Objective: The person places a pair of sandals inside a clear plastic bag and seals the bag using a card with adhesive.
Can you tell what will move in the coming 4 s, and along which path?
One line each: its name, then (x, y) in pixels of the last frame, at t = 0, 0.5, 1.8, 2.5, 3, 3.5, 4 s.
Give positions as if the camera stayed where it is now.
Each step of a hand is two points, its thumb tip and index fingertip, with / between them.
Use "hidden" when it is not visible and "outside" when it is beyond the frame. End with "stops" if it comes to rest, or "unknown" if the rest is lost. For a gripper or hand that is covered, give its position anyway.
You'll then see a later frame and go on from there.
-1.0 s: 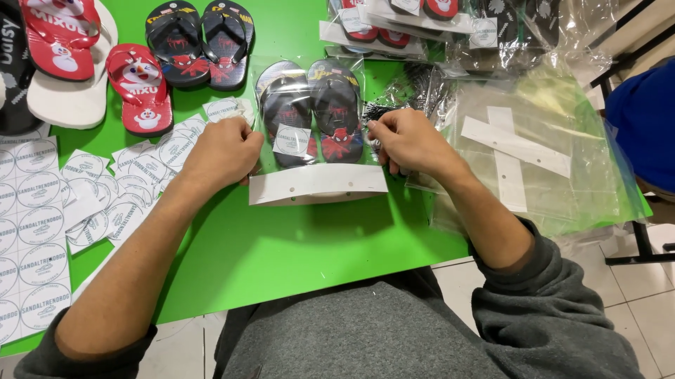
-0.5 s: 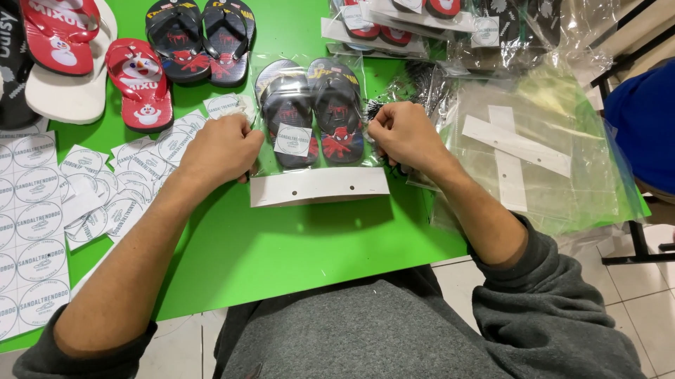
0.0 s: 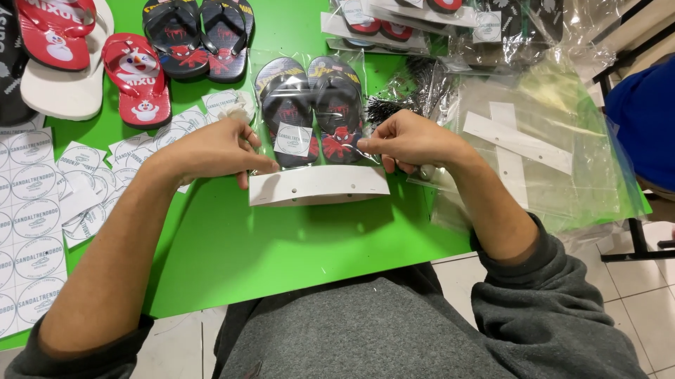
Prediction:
black Spider-Man sandals in clear bag with white header card: (313, 124) (317, 106) (322, 89) (327, 100) (335, 68) (314, 10) outside
left hand: (267, 172)/(254, 153) (267, 148)/(243, 93) (271, 115)/(279, 120) (299, 144)/(316, 145) (269, 115)/(277, 122) (299, 147)/(281, 156) (301, 152)/(282, 161)
right hand: (369, 145)/(374, 160) (372, 117)/(377, 125) (389, 85)/(387, 90) (380, 97)/(375, 115) (400, 80)/(381, 89) (364, 7)/(367, 22) outside

